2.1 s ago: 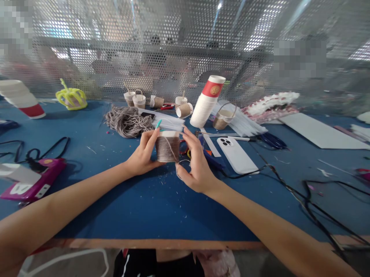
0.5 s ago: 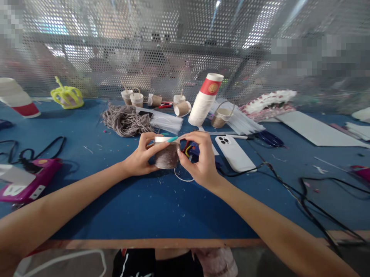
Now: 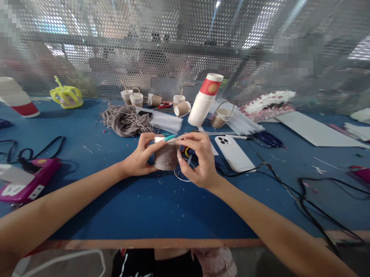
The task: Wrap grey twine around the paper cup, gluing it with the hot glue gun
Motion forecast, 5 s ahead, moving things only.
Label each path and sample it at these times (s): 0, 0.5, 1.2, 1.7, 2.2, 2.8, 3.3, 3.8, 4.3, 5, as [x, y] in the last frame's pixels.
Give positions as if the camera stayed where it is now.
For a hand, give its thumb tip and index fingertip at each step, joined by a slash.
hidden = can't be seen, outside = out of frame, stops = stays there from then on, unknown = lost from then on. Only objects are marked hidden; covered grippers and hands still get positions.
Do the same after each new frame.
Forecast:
twine-wrapped paper cup: [166, 154] [166, 154] [167, 155] [167, 154] [169, 153] [166, 151] [166, 150] [166, 146] [164, 149] [163, 150]
grey twine strand: [177, 148] [177, 148] [178, 148] [179, 148] hidden hidden hidden hidden [170, 152] hidden
left hand: [164, 164]/[166, 141] [165, 166]/[166, 141] [164, 167]/[162, 145] [164, 167]/[161, 146] [164, 166]/[153, 140] [164, 163]/[151, 144] [164, 166]/[150, 142] [162, 163]/[149, 132] [161, 161]/[160, 129] [163, 165]/[158, 129]
right hand: [181, 156]/[178, 144] [180, 159]/[176, 145] [181, 158]/[175, 147] [183, 154]/[177, 148] [174, 164]/[180, 140] [172, 164]/[174, 142] [172, 165]/[176, 140] [173, 162]/[183, 131] [171, 163]/[172, 135] [170, 163]/[169, 133]

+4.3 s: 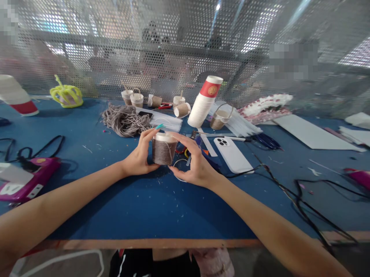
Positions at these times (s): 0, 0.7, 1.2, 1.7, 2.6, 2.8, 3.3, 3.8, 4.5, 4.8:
blue hot glue gun: [206, 156] [206, 156] [199, 152] [211, 135] [195, 146] [195, 147] [196, 147] [198, 146] [200, 144] [201, 143]
grey twine strand: [169, 152] hidden hidden [154, 145] hidden hidden hidden hidden hidden hidden
left hand: [161, 161]/[160, 129] [163, 165]/[158, 130] [162, 153]/[155, 128] [163, 156]/[157, 128] stops
right hand: [171, 163]/[173, 136] [169, 164]/[170, 134] [205, 162]/[204, 151] [207, 143]/[210, 144] [181, 155]/[190, 162] [181, 154]/[192, 162] [184, 154]/[197, 164] [185, 154]/[199, 165] [189, 152]/[198, 158] [190, 152]/[198, 157]

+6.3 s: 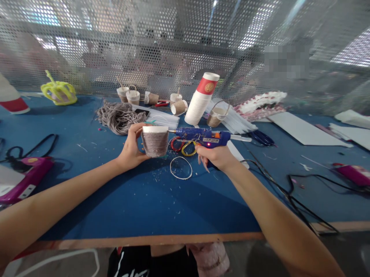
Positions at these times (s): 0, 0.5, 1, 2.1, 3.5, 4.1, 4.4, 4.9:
blue hot glue gun: [203, 138] [205, 139] [205, 138] [190, 146] stops
grey twine strand: hidden [142, 142] [141, 143] [139, 139] [185, 139] [187, 133] stops
left hand: [160, 155]/[147, 127] [160, 159]/[145, 127] [159, 163]/[145, 127] [153, 162]/[139, 125] [161, 163]/[148, 130] [161, 163]/[147, 136] stops
right hand: [193, 148]/[200, 155] [193, 149]/[203, 158] [193, 149]/[204, 157] [184, 142]/[192, 137] [201, 128]/[205, 127] [205, 124]/[210, 124] stops

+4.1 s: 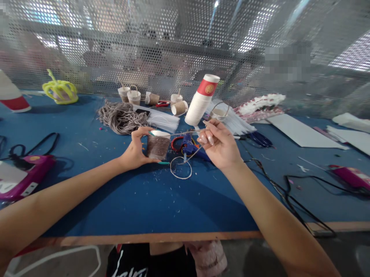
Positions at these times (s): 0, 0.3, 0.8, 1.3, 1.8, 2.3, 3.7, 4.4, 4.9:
left hand: [162, 163]/[148, 136] [162, 164]/[148, 136] [160, 164]/[149, 133] [161, 164]/[147, 132] [160, 163]/[149, 132] [159, 164]/[152, 133] [155, 164]/[149, 133] [157, 164]/[134, 119] [158, 162]/[152, 127]
right hand: [206, 125]/[211, 125] [207, 125]/[212, 125] [206, 125]/[211, 127] [203, 127]/[208, 129] [202, 129]/[207, 129] [202, 129]/[206, 129] [196, 133]/[202, 132] [197, 136]/[199, 129] [199, 137]/[199, 129]

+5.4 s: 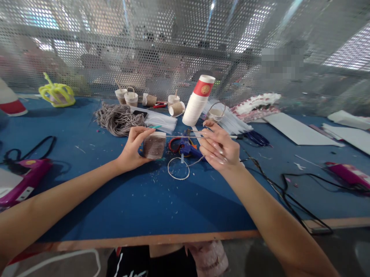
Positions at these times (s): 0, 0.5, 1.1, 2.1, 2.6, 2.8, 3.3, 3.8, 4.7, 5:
twine-wrapped paper cup: [154, 145] [155, 145] [156, 146] [158, 154] [159, 159] stops
grey twine strand: [188, 137] [185, 138] [184, 139] [181, 149] [173, 152] [173, 152] [175, 151] [172, 154] [176, 156] [176, 155]
left hand: [158, 154]/[156, 130] [157, 156]/[157, 135] [158, 160]/[155, 133] [152, 175]/[151, 135] [156, 176]/[162, 144] [157, 176]/[160, 140] [158, 176]/[158, 134] [159, 176]/[153, 132] [158, 175]/[160, 138] [157, 176]/[158, 138]
right hand: [206, 135]/[205, 125] [195, 135]/[197, 130] [188, 134]/[193, 134] [185, 150]/[181, 137] [170, 152]/[168, 147] [170, 153]/[167, 147] [171, 148]/[169, 150] [166, 155]/[171, 154] [174, 151]/[170, 147] [175, 152]/[169, 146]

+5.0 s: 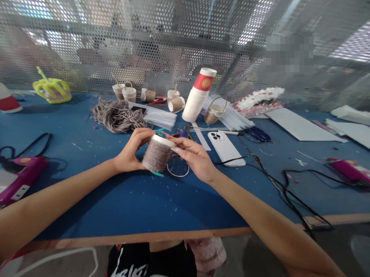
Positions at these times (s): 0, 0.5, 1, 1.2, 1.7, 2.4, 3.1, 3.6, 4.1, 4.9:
grey twine strand: [175, 152] [177, 152] [177, 149] [177, 149] [178, 153] [174, 150] [173, 155] [173, 158] [177, 151] [188, 156]
left hand: [156, 174]/[157, 134] [154, 175]/[152, 131] [152, 173]/[152, 131] [152, 175]/[153, 131] [154, 175]/[153, 132] [160, 167]/[162, 142] [160, 168]/[153, 137] [161, 169]/[159, 141] [160, 165]/[159, 139] [161, 164]/[161, 133]
right hand: [174, 149]/[167, 143] [181, 145]/[171, 135] [180, 150]/[171, 136] [178, 149]/[169, 136] [178, 150]/[171, 138] [175, 148]/[170, 144] [169, 153]/[167, 147] [171, 158]/[164, 150] [178, 147]/[171, 137] [187, 130]/[187, 146]

